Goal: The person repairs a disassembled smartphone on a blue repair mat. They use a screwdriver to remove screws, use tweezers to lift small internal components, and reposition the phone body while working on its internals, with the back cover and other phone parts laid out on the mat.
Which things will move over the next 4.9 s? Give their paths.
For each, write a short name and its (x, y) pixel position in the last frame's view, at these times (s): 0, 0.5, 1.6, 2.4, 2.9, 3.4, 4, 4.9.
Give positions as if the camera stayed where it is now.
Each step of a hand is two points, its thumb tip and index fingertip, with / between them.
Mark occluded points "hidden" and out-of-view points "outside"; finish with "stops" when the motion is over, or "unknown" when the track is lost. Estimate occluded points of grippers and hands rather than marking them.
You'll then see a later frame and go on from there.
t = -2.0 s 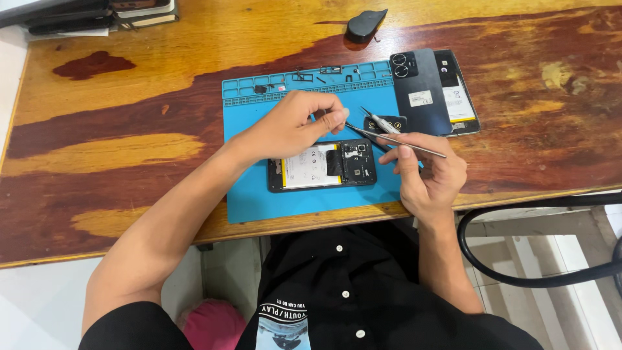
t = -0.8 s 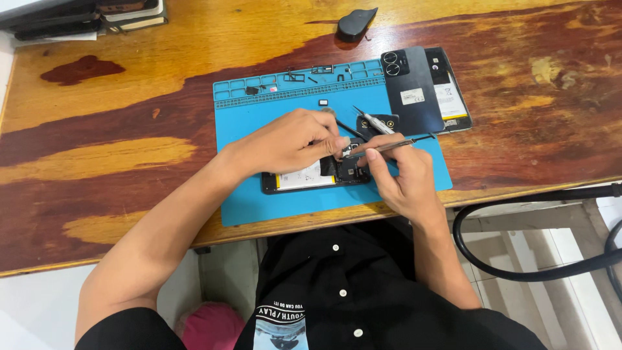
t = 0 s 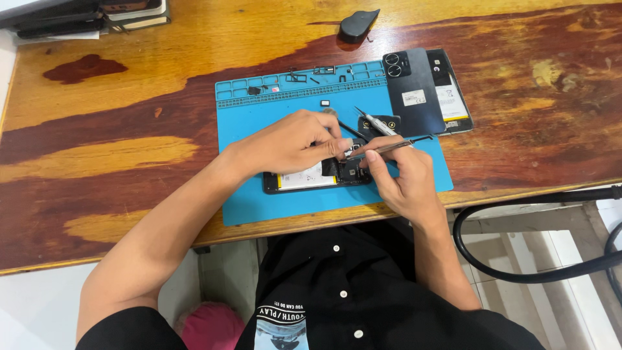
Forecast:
thin metal tweezers / pry tool: (386, 148) (384, 148) (384, 147) (385, 149) (385, 149) (385, 149) (373, 135) (380, 121)
left hand: (349, 148)/(341, 159) (350, 147)/(342, 159) (353, 146)/(323, 164) (353, 144)/(335, 157) (350, 140)/(344, 155) (351, 139)/(345, 155) (348, 164)/(346, 156) (353, 156)/(353, 149)
right hand: (368, 151)/(370, 153) (366, 152)/(366, 151) (367, 151)/(365, 150) (366, 152)/(364, 150) (364, 153)/(362, 151) (365, 153)/(363, 151) (357, 143)/(362, 142) (363, 130)/(372, 138)

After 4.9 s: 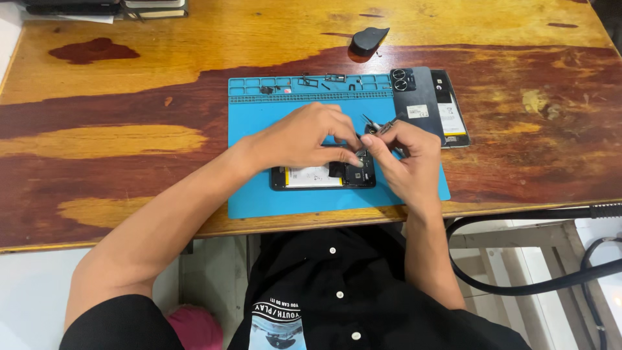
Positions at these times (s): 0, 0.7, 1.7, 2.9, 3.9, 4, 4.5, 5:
thin metal tweezers / pry tool: (382, 131) (373, 139) (367, 143) (395, 129) (398, 130) (398, 130) (404, 126) (397, 128)
left hand: (354, 162)/(354, 156) (349, 165)/(353, 156) (351, 162)/(357, 156) (319, 116)/(316, 109) (310, 126)/(302, 122) (311, 122)/(306, 119) (332, 107)/(320, 109) (343, 108)/(334, 125)
right hand: (365, 138)/(373, 146) (356, 143)/(367, 148) (358, 148)/(363, 147) (394, 125)/(395, 130) (396, 126)/(394, 126) (395, 125)/(395, 127) (409, 129)/(406, 120) (405, 129)/(400, 121)

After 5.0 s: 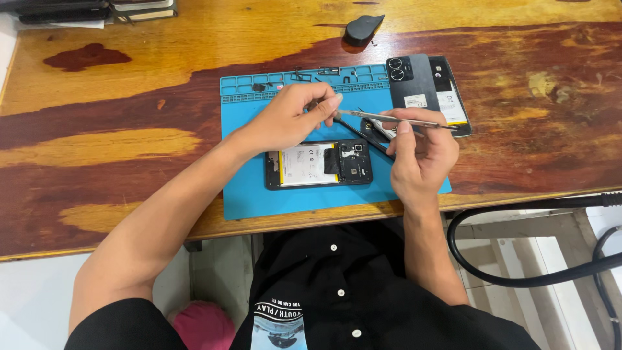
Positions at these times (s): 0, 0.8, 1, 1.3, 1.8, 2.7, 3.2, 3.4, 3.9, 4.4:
thin metal tweezers / pry tool: (397, 120) (397, 122) (398, 126) (399, 125) (401, 122) (392, 127) (389, 127) (389, 126) (388, 126) (374, 115)
left hand: (340, 101)/(332, 119) (342, 103)/(334, 122) (345, 103)/(337, 122) (345, 102)/(338, 122) (348, 136)/(348, 126) (348, 170)/(356, 142) (349, 169)/(357, 142) (348, 170)/(358, 142) (348, 170)/(357, 142) (355, 153)/(355, 130)
right hand: (404, 120)/(399, 113) (393, 122)/(397, 112) (383, 123)/(386, 113) (386, 124)/(391, 114) (387, 119)/(390, 115) (378, 127)/(380, 125) (375, 127)/(377, 125) (376, 127)/(378, 125) (374, 127)/(375, 123) (358, 126)/(370, 129)

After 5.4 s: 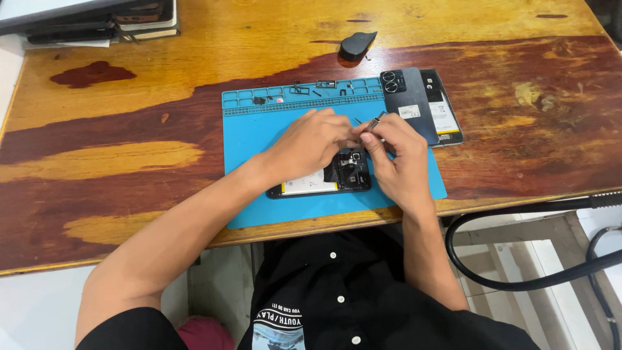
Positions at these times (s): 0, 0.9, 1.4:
left hand: (344, 145)/(353, 146) (352, 147)/(365, 136) (362, 150)/(362, 141)

